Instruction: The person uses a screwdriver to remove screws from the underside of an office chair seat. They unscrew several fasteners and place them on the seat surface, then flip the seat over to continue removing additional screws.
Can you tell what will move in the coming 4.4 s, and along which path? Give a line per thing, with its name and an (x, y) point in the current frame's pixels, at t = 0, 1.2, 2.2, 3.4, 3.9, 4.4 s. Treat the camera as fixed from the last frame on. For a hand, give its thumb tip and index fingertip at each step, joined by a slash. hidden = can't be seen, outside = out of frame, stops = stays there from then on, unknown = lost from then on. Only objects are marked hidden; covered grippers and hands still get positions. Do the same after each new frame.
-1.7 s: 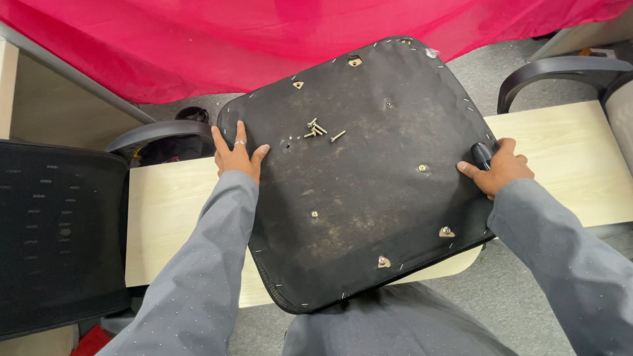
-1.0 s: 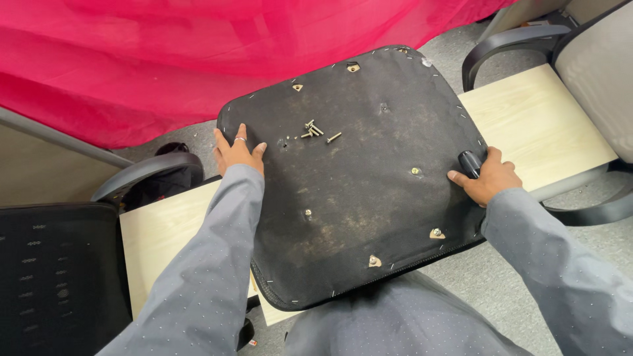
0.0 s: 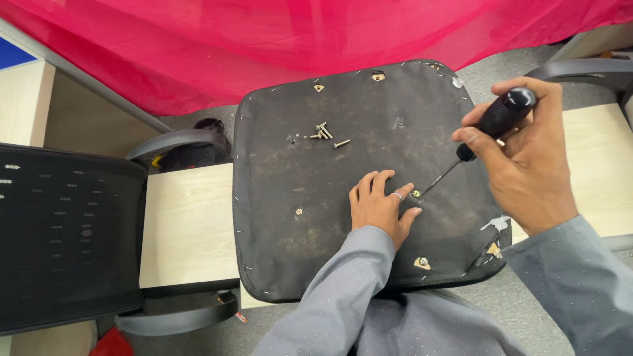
black-handled screwdriver: (475, 144) (489, 138) (471, 132) (469, 127) (462, 134) (460, 134)
left hand: (416, 212)/(408, 187) (419, 203)/(414, 190) stops
right hand: (470, 130)/(502, 92) (478, 137)/(536, 104) (463, 135)/(509, 94) (469, 129)/(494, 88) (461, 140)/(480, 96) (461, 141)/(477, 95)

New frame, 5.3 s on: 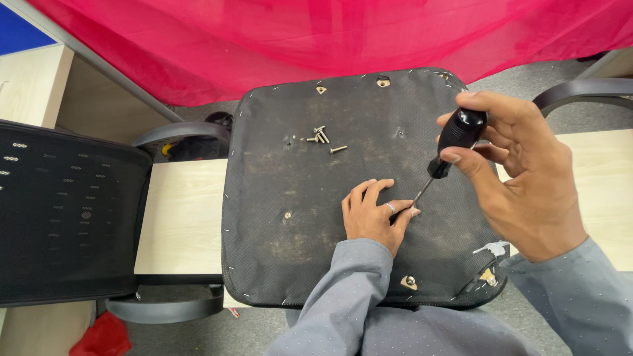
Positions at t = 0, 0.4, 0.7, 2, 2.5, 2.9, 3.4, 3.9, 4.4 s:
black-handled screwdriver: (447, 155) (447, 162) (443, 159) (447, 163) (440, 167) (445, 165) (450, 170) (447, 164) (448, 165)
right hand: (446, 155)/(467, 99) (442, 154)/(454, 110) (437, 159)/(455, 117) (458, 155)/(467, 123) (446, 165)/(452, 129) (446, 162)/(455, 128) (444, 165)/(454, 134) (460, 157)/(459, 128) (467, 157)/(463, 130)

